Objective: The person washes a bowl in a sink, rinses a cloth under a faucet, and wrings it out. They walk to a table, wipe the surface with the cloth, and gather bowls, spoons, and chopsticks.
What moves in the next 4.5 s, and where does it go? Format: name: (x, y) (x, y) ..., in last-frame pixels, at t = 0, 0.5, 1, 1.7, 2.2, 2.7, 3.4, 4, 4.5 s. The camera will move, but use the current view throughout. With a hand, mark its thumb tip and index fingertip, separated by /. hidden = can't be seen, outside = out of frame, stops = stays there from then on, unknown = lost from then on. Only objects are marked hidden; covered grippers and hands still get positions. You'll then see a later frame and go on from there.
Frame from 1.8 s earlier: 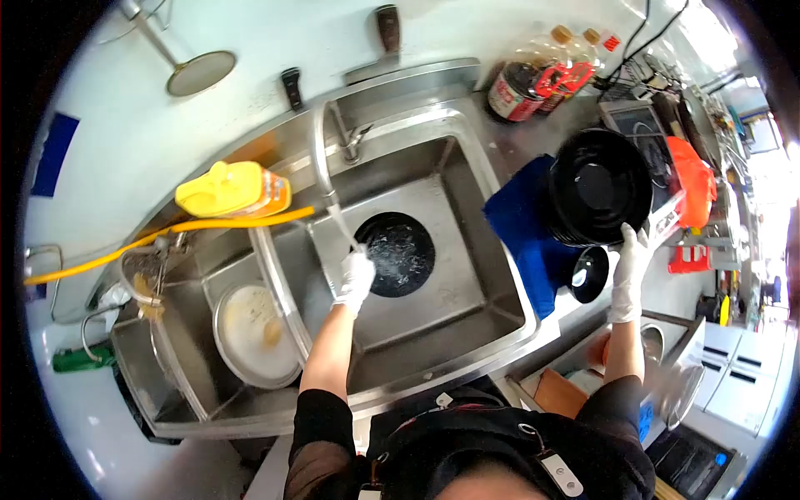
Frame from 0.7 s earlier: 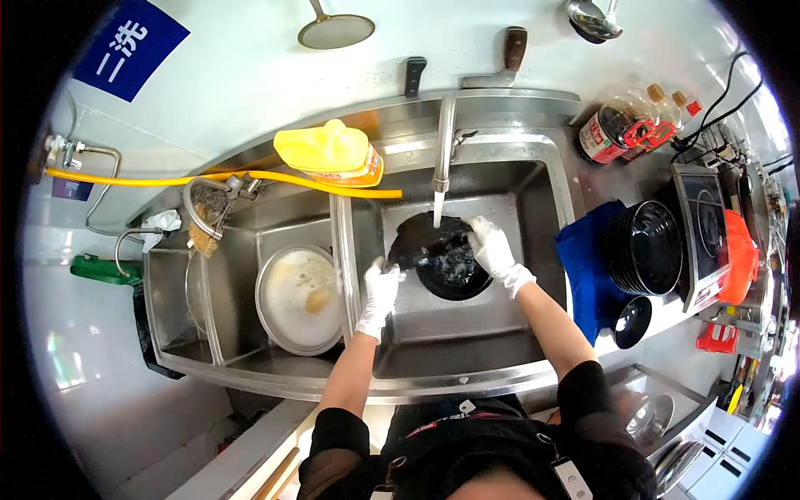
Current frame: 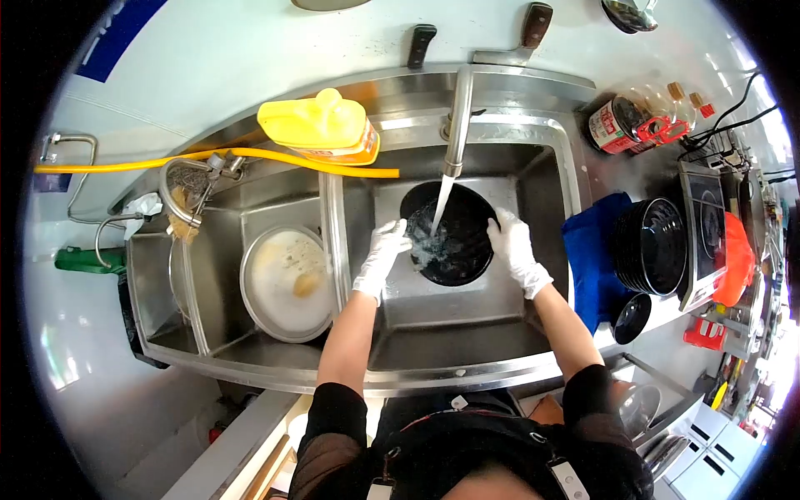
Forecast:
large black ribbed bowl: (448, 231) (545, 263) (671, 246) (667, 245) (667, 245) (667, 245) hidden hidden hidden
large black ribbed bowl: (463, 248) (458, 240) (465, 244) (442, 232) (443, 264) (478, 238) (679, 246) (671, 245) (671, 245)
large black ribbed bowl: hidden hidden hidden (465, 270) (465, 270) (441, 252) (458, 242) (439, 220) (426, 225)
left hand: (404, 223)/(403, 225) (426, 252)/(420, 252) (417, 240)/(416, 232) (389, 243)/(389, 236) (400, 253)/(394, 247) (414, 241)/(405, 245) (429, 245)/(424, 247) (388, 224)/(397, 200) (386, 223)/(382, 205)
right hand: (491, 223)/(492, 210) (589, 276)/(588, 261) (679, 281)/(675, 280) (488, 240)/(494, 203) (472, 259)/(473, 255) (515, 246)/(514, 228) (688, 285)/(691, 278) (645, 269)/(652, 255) (481, 241)/(475, 201)

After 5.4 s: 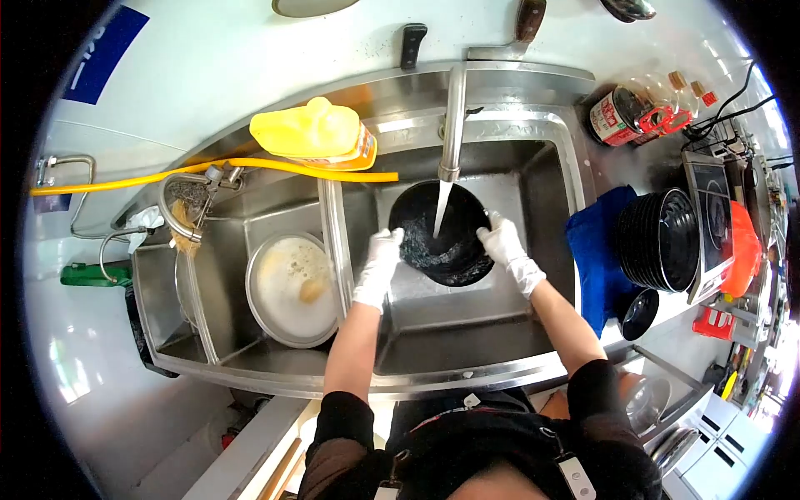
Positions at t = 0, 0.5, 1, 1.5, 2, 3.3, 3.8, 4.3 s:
large black ribbed bowl: (438, 226) (449, 250) (534, 278) (680, 227) (674, 238) stops
large black ribbed bowl: hidden hidden (459, 242) (478, 242) (443, 242) (461, 218) (470, 238) (473, 278)
left hand: (401, 232)/(402, 238) (420, 259)/(418, 255) (423, 250)/(416, 257) (391, 227)/(412, 198) (367, 251)/(376, 216) (434, 254)/(430, 251) (411, 253)/(419, 225) (401, 285)/(417, 258)
right hand: (480, 231)/(479, 217) (484, 240)/(470, 224) (575, 280)/(572, 261) (703, 266)/(701, 259) (711, 273)/(716, 267) (505, 204)/(507, 198) (484, 113)/(481, 109) (463, 107)/(470, 105)

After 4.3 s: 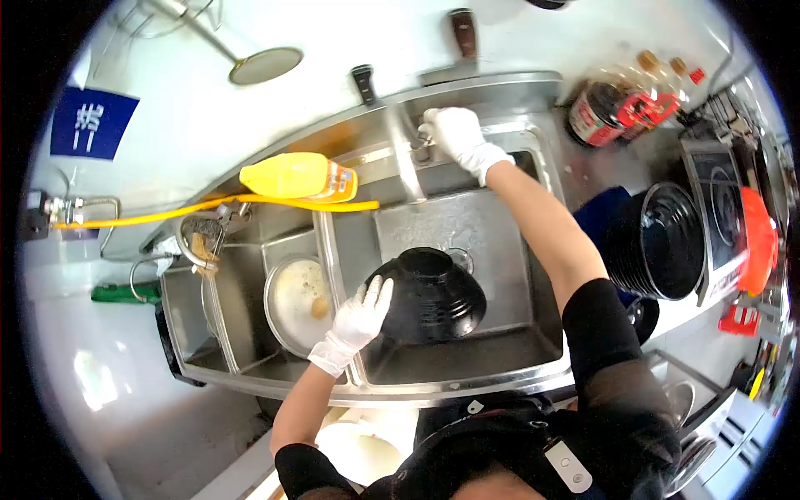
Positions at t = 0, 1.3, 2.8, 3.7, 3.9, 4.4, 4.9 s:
large black ribbed bowl: (425, 297) (397, 423) (643, 429) (603, 440) (646, 452) hidden hidden
small black bowl: (641, 319) (536, 410) hidden hidden hidden hidden hidden
metal faucet handle: (426, 131) (431, 302) hidden hidden hidden hidden hidden
left hand: (374, 303)/(385, 280) (314, 378)/(320, 373) (600, 373)/(591, 374) (582, 372)/(576, 373) (608, 383)/(600, 388) (557, 415)/(543, 405) outside/(588, 488)
right hand: (422, 134)/(431, 130) (566, 419)/(578, 409) (629, 425)/(627, 428) (590, 438)/(588, 439) (653, 432)/(653, 429) (619, 459)/(614, 453) outside

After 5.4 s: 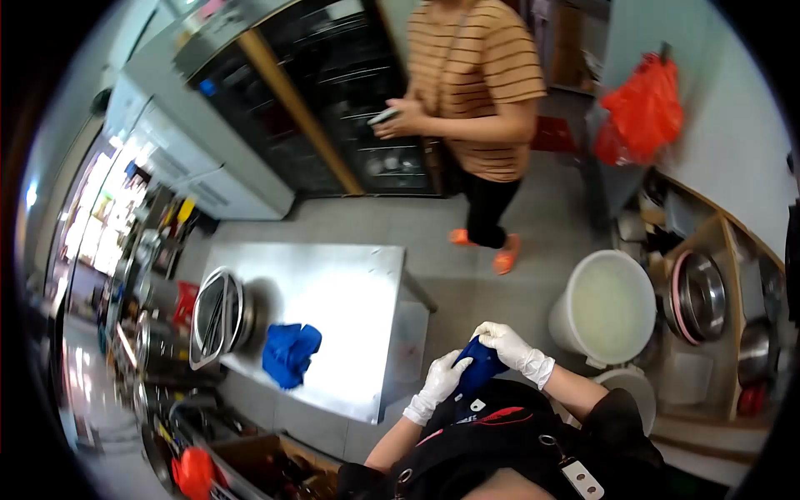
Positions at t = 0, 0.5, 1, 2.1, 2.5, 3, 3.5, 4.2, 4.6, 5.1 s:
small dark blue cloth: (479, 361) (514, 224) (564, 143) (530, 42) (490, 28) (452, 13) (403, 13) (390, 19) (449, 10) (521, 32)
left hand: (469, 361)/(466, 354) (532, 221)/(533, 217) (548, 150)/(546, 152) (519, 41)/(519, 44) (488, 24)/(495, 24) (457, 5)/(456, 6) (396, 6)/(399, 7) (391, 15)/(388, 16) (461, 18)/(454, 22) (525, 36)/(523, 38)
right hand: (477, 339)/(472, 340) (549, 219)/(550, 219) (567, 107)/(565, 110) (530, 20)/(526, 23) (486, 14)/(483, 16) (448, 3)/(446, 5) (400, 4)/(399, 5) (382, 11)/(382, 15) (452, 6)/(453, 7) (518, 18)/(520, 20)

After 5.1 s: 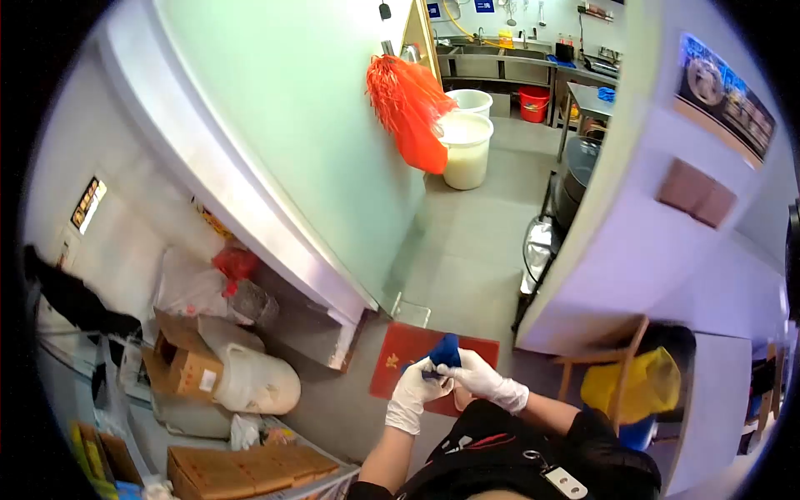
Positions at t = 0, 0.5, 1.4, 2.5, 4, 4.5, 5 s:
small dark blue cloth: (442, 355) (445, 167) (524, 71) (531, 24) (527, 50) (523, 46) (517, 48)
left hand: (431, 356)/(439, 356) (438, 157)/(453, 167) (527, 72)/(527, 76) (529, 23)/(535, 27) (526, 49)/(524, 50) (520, 44)/(521, 45) (515, 46)/(516, 50)
right hand: (438, 368)/(433, 364) (454, 151)/(455, 154) (523, 67)/(527, 66) (531, 21)/(530, 21) (531, 44)/(532, 43) (529, 47)/(528, 46) (517, 45)/(517, 47)

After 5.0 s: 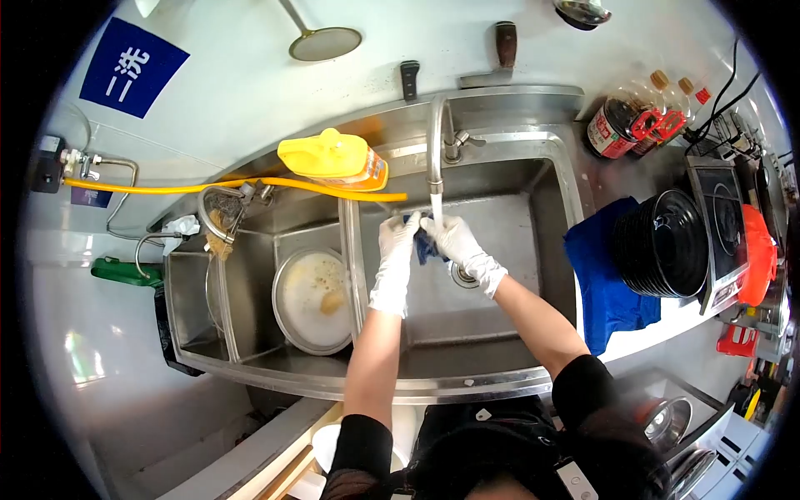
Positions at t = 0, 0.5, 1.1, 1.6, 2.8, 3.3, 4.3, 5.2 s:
small dark blue cloth: (425, 241) (436, 236) (445, 268) (427, 256) (445, 243) (453, 251) (521, 306) hidden
metal faucet handle: (469, 139) (469, 139) (469, 139) (469, 139) (469, 134) (462, 118) (464, 145) hidden
left hand: (409, 215)/(415, 219) (413, 229)/(443, 226) (420, 242)/(439, 245) (411, 244)/(436, 251) (434, 230)/(455, 230) (441, 239)/(470, 243) (533, 313)/(527, 313) (521, 332)/(512, 327)
right hand: (421, 228)/(422, 227) (416, 245)/(420, 245) (437, 245)/(444, 252) (427, 249)/(430, 246) (485, 152)/(480, 139) (463, 123)/(467, 120) (517, 275)/(509, 259) (525, 277)/(514, 292)

